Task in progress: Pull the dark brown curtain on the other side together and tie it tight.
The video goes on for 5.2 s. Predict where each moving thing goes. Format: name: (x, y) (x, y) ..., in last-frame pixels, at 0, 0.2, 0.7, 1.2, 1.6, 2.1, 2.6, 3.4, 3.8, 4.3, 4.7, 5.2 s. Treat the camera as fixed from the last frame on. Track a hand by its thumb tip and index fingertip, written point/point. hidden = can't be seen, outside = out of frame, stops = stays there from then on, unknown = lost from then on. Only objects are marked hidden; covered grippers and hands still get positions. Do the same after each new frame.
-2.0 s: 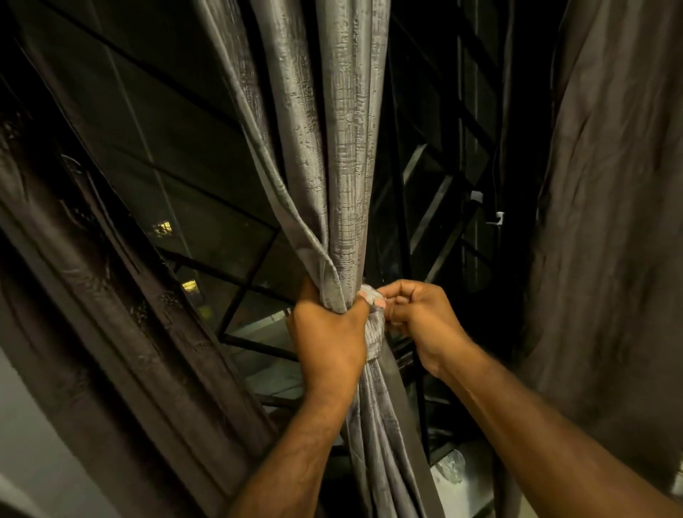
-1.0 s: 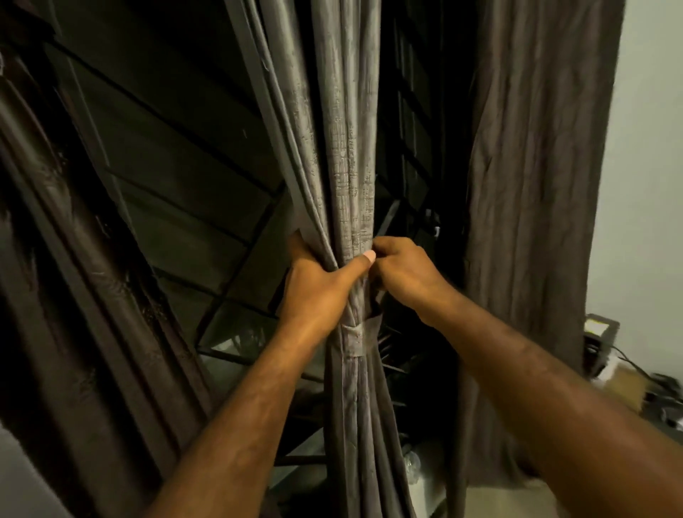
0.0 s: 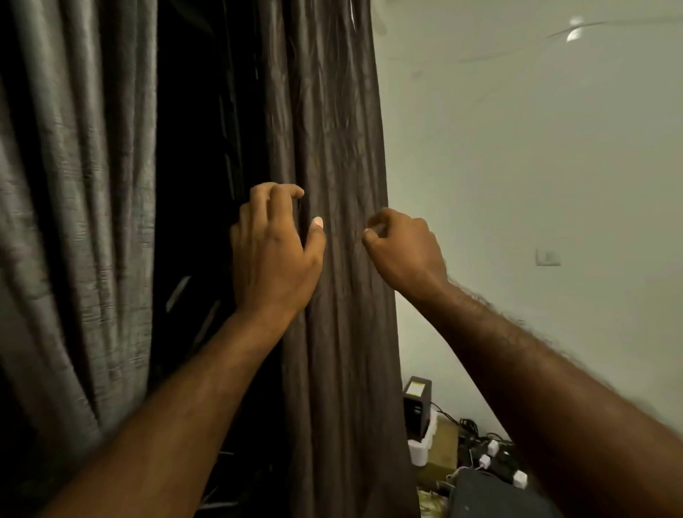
dark brown curtain: (336, 256) (336, 256) (336, 256) (336, 256) (358, 199) (344, 184) (259, 146) (269, 127) (260, 115) (254, 110) stops
left hand: (319, 217)/(300, 193) (339, 219)/(325, 198) (349, 214)/(339, 199) (372, 211)/(347, 188) (364, 201)/(341, 171) (342, 200)/(340, 163) (265, 171)/(251, 128) (270, 165)/(274, 143) (295, 159)/(294, 145) (303, 165)/(308, 144) (271, 128)/(262, 89) (291, 159)/(294, 132)
right hand: (367, 224)/(368, 222) (394, 220)/(398, 209) (400, 226)/(409, 213) (393, 218)/(403, 214) (371, 196)/(386, 200) (361, 186)/(359, 193) (266, 165)/(265, 176) (311, 172)/(318, 177) (315, 164)/(314, 167) (309, 151)/(310, 166) (327, 154)/(327, 148) (299, 151)/(297, 158)

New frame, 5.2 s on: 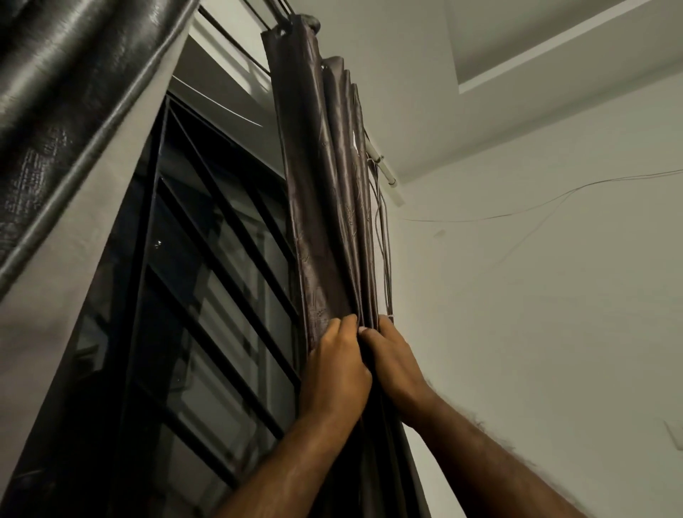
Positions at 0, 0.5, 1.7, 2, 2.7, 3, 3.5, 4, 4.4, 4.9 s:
dark brown curtain: (344, 304) (336, 307) (327, 352) (329, 410) (338, 488) (340, 489) (336, 480) (328, 480) (333, 463) (350, 449)
left hand: (352, 343)/(355, 305) (353, 351)/(347, 321) (328, 353)/(336, 348) (326, 467)/(312, 398) outside/(317, 490) outside/(326, 484) outside/(312, 478) outside/(295, 470) outside outside
right hand: (360, 329)/(357, 338) (354, 332)/(342, 330) (327, 413)/(313, 366) (322, 447)/(312, 421) outside/(343, 482) outside/(375, 487) outside outside outside outside

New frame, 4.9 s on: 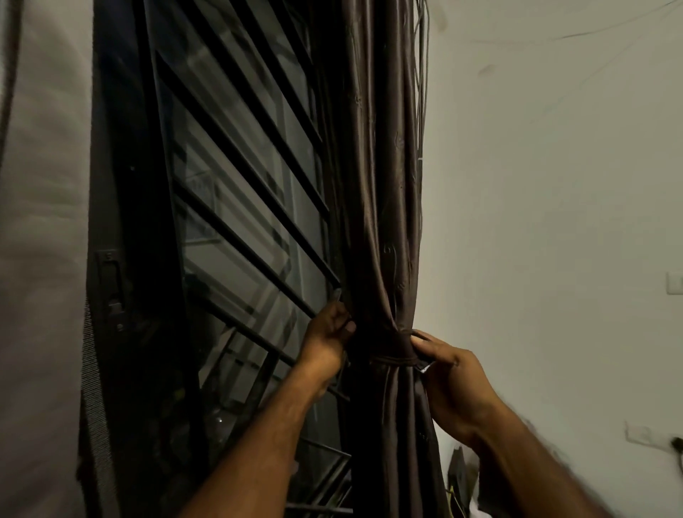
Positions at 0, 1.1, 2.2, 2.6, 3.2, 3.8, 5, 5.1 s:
dark brown curtain: (382, 251) (367, 256) (357, 258) (360, 258) (370, 255) (362, 257) stops
dark brown tieback with white fasteners: (386, 347) (374, 339) (370, 336) (365, 324) (366, 319) stops
left hand: (353, 326)/(362, 314) (381, 331)/(380, 323) (368, 328)/(357, 321) (367, 326)/(364, 313) (355, 307)/(356, 316) (347, 318)/(351, 308) (347, 320)/(357, 301) (352, 323)/(363, 305)
right hand: (410, 345)/(383, 335) (393, 333)/(383, 335) (376, 334)/(374, 321) (376, 338)/(368, 308) (379, 314)/(374, 311) (372, 314)/(367, 309) (377, 311)/(372, 311) (379, 311)/(371, 312)

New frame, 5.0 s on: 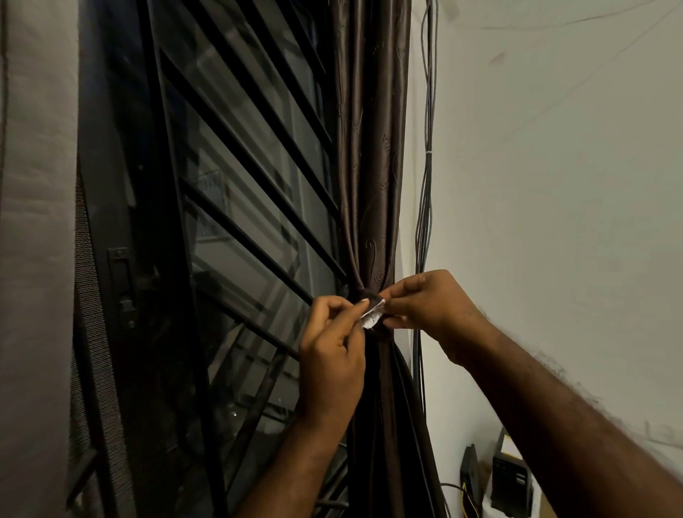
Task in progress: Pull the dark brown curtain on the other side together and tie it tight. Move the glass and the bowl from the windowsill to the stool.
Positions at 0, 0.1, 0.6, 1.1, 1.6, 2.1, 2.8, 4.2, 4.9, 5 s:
dark brown curtain: (370, 251) (370, 252) (373, 251) (377, 250) (386, 283) outside stops
dark brown tieback with white fasteners: (372, 311) (373, 312) (376, 315) (377, 313) (381, 329) (389, 355) hidden hidden hidden hidden
left hand: (354, 315)/(364, 296) (358, 318)/(369, 300) (358, 321)/(371, 309) (381, 321)/(372, 311) (352, 347)/(354, 338) (271, 475)/(278, 466) outside outside outside outside
right hand: (384, 306)/(378, 306) (386, 306)/(378, 307) (383, 311)/(380, 304) (380, 312)/(382, 296) (390, 324)/(386, 297) (373, 422)/(365, 376) outside outside outside outside

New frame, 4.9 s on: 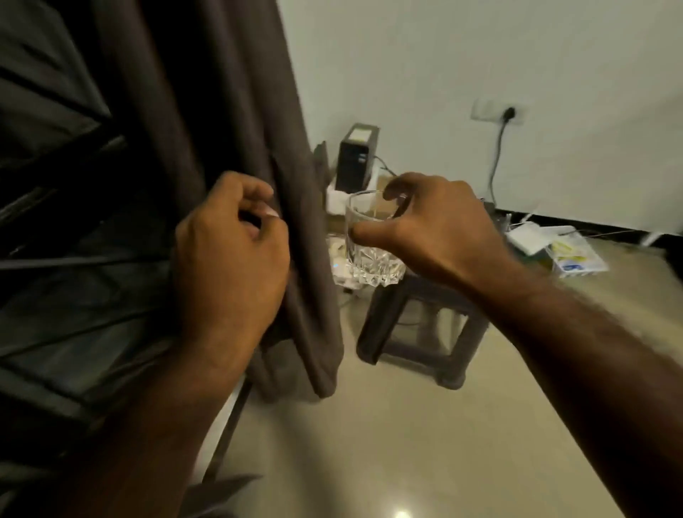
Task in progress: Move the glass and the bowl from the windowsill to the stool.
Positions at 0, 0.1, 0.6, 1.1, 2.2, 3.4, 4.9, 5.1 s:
clear cut-glass tumbler: (374, 240) (445, 207) (485, 226) (470, 244) stops
left hand: (269, 210)/(275, 194) (345, 172)/(347, 155) (436, 226)/(422, 207) (420, 236)/(405, 231) unknown
right hand: (347, 223)/(375, 199) (416, 188)/(437, 166) (469, 234)/(493, 212) (456, 248)/(478, 231) unknown

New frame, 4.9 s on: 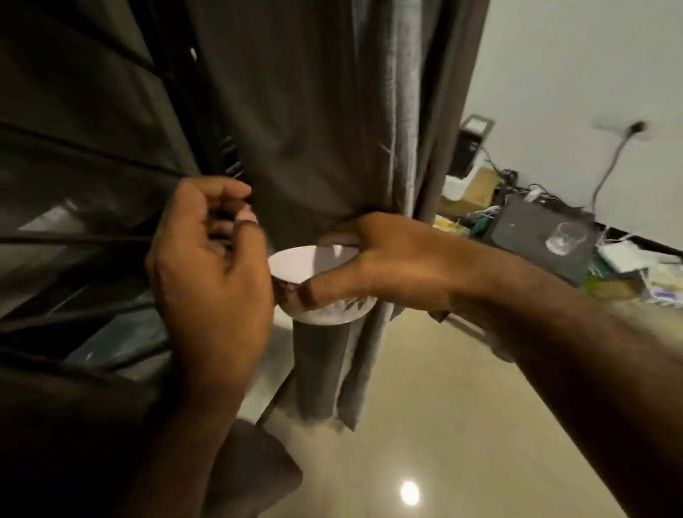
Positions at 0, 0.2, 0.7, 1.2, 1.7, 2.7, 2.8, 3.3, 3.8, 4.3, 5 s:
small white floral bowl: (320, 284) (503, 229) (585, 181) (519, 226) (517, 225) hidden hidden hidden hidden hidden hidden
clear cut-glass tumbler: hidden hidden hidden hidden hidden hidden hidden (211, 395) (220, 379) (238, 402) (515, 261)
left hand: (241, 212)/(243, 191) (392, 70)/(377, 67) (541, 176)/(536, 153) (492, 223)/(488, 211) (489, 224)/(486, 212) (88, 346)/(83, 327) (87, 356)/(89, 331) (156, 467)/(123, 465) (167, 443)/(151, 434) (180, 426)/(169, 414) (401, 239)/(388, 214)
right hand: (291, 299)/(308, 278) (511, 232)/(461, 218) (563, 192)/(598, 163) (507, 233)/(532, 214) (502, 233)/(529, 214) (272, 360)/(233, 382) (214, 392)/(158, 405) (214, 421)/(231, 374) (210, 399)/(227, 370) (222, 418)/(244, 386) (493, 268)/(496, 199)

